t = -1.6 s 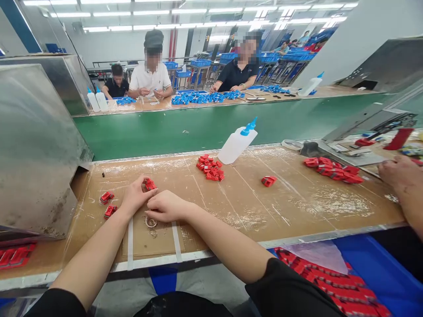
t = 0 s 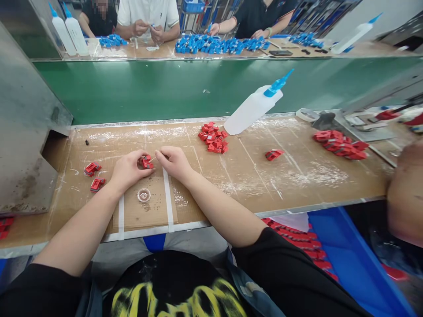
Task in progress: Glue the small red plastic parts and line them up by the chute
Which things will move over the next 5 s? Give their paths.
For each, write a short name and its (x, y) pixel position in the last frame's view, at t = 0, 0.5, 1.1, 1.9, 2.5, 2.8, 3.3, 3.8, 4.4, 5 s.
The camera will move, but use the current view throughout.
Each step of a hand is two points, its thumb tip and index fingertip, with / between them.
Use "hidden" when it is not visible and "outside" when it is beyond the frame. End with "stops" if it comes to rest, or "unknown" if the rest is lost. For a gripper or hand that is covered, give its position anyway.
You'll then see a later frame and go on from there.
red plastic housing with grey stripe: (145, 162) (142, 158) (136, 160) (144, 160) (143, 160) (143, 157) (147, 159) (155, 149) (165, 158) (187, 170)
left hand: (153, 170)/(149, 160) (149, 165)/(145, 154) (148, 163)/(144, 154) (155, 166)/(151, 155) (156, 167)/(152, 154) (153, 165)/(151, 149) (148, 165)/(151, 151) (154, 158)/(153, 145) (165, 167)/(162, 157) (138, 171)/(127, 150)
right hand: (154, 153)/(168, 161) (144, 191)/(162, 190) (203, 133)/(201, 135) (155, 154)/(153, 145) (149, 159)/(148, 154) (150, 160)/(147, 155) (151, 160)/(148, 157) (152, 158)/(144, 154) (146, 173)/(145, 150) (172, 177)/(172, 162)

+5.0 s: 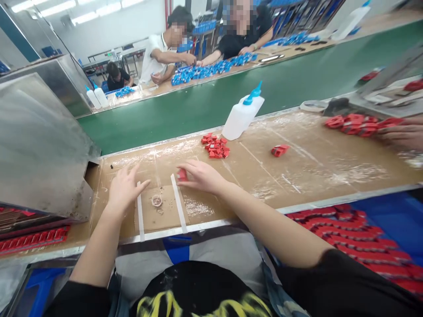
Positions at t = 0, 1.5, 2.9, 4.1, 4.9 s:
red plastic housing with grey stripe: (182, 175) (306, 153) stops
thin glue applicator stick: hidden (159, 198) (163, 173) hidden hidden
left hand: (150, 182)/(141, 168) (158, 173)/(158, 163) (161, 179)/(161, 172) (158, 169)/(153, 161) (162, 174)/(156, 166)
right hand: (179, 185)/(177, 172) (161, 200)/(173, 198) (165, 170)/(175, 174) (163, 169)/(169, 171) (201, 141)/(203, 144)

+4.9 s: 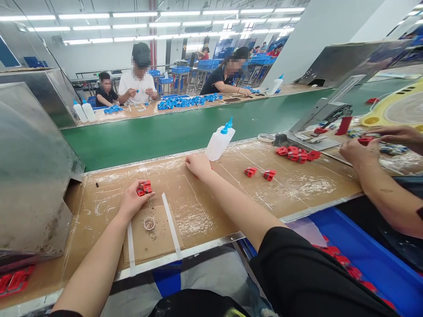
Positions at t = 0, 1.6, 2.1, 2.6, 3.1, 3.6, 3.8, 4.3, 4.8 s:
red plastic housing with grey stripe: (147, 188) hidden hidden (147, 183) (148, 184) (151, 193) (152, 193) (151, 189) (157, 186)
small red plastic insert: hidden (156, 181) hidden hidden hidden (152, 189) (152, 190) hidden hidden
right hand: (189, 161)/(190, 163) (155, 183)/(157, 182) (160, 180)/(159, 181) (162, 182)/(160, 183) (162, 180)/(159, 179) (158, 190)/(153, 188) (156, 192)/(151, 191) (156, 188)/(152, 178) (156, 193)/(152, 187)

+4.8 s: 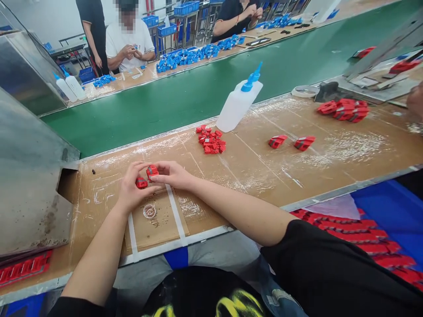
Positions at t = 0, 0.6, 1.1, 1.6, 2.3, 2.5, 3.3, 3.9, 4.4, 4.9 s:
red plastic housing with grey stripe: (153, 172) (150, 167) (162, 176) (218, 159) (282, 141) stops
red plastic housing with grey stripe: (141, 182) (137, 178) (137, 180) (136, 169) (134, 168) (138, 171) (148, 177) (147, 177) (146, 177) (139, 172)
thin glue applicator stick: hidden hidden hidden hidden hidden (153, 210) (153, 174) (154, 173) (154, 175) hidden
left hand: (157, 184)/(151, 166) (152, 174)/(149, 164) (152, 179)/(147, 167) (137, 163)/(135, 159) (145, 171)/(137, 158) (148, 174)/(141, 161) (156, 185)/(153, 170) (156, 184)/(153, 169) (155, 183)/(153, 170) (150, 175)/(143, 162)
right hand: (151, 181)/(147, 173) (152, 174)/(147, 170) (155, 186)/(159, 179) (261, 137)/(267, 126) (149, 205)/(163, 202) (152, 211)/(165, 207) (158, 168)/(169, 177) (157, 169)/(169, 176) (157, 170)/(171, 176) (148, 210)/(162, 205)

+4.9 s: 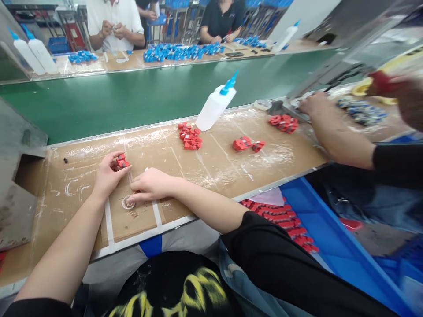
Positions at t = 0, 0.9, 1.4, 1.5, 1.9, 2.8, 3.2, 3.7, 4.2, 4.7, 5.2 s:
red plastic housing with grey stripe: (121, 162) (125, 162) (127, 164) (126, 164) (131, 167) (129, 165) (129, 165) (179, 166) hidden hidden hidden
row of red plastic housings: outside outside outside outside outside outside outside outside outside outside (33, 262)
left hand: (132, 166)/(125, 153) (132, 167)/(126, 154) (134, 169)/(128, 153) (135, 171)/(130, 157) (136, 173)/(133, 160) (140, 179)/(136, 151) (140, 174)/(137, 152) (104, 208)/(99, 186) outside outside (36, 268)/(2, 265)
right hand: (128, 200)/(143, 196) (172, 125)/(175, 122) (131, 158)/(127, 156) (132, 162)/(127, 159) (133, 167)/(127, 166) (128, 173)/(127, 166) (127, 171)/(128, 166) (165, 182)/(173, 174) (150, 214)/(134, 213) (52, 260)/(30, 271) (73, 231)/(50, 213)

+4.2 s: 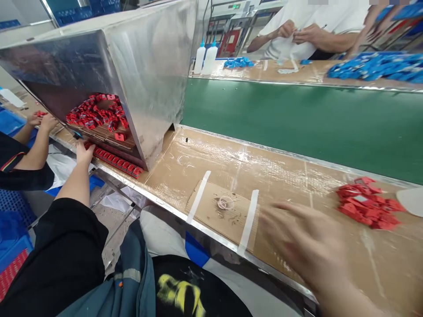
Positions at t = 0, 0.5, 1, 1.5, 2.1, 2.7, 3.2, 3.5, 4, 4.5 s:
thin glue applicator stick: hidden hidden hidden hidden (241, 192) (241, 196) (238, 193) (240, 195) (272, 168) (267, 168)
row of red plastic housings: (114, 159) (127, 166) (155, 179) (177, 163) (200, 149) stops
handful of red plastic housings: hidden hidden hidden hidden hidden (242, 153) (243, 162) (245, 159) (243, 164) (242, 166)
left hand: (93, 145)/(89, 143) (111, 153)/(106, 152) (150, 183)/(138, 168) (176, 179)/(168, 167) unknown
right hand: (267, 224)/(261, 210) (158, 186)/(146, 182) (179, 181)/(173, 160) (188, 168)/(184, 148) (251, 185)/(259, 197) (241, 198)/(257, 205) (236, 193)/(251, 202) (241, 198)/(257, 206) (287, 167)/(276, 178) (279, 168)/(281, 183)

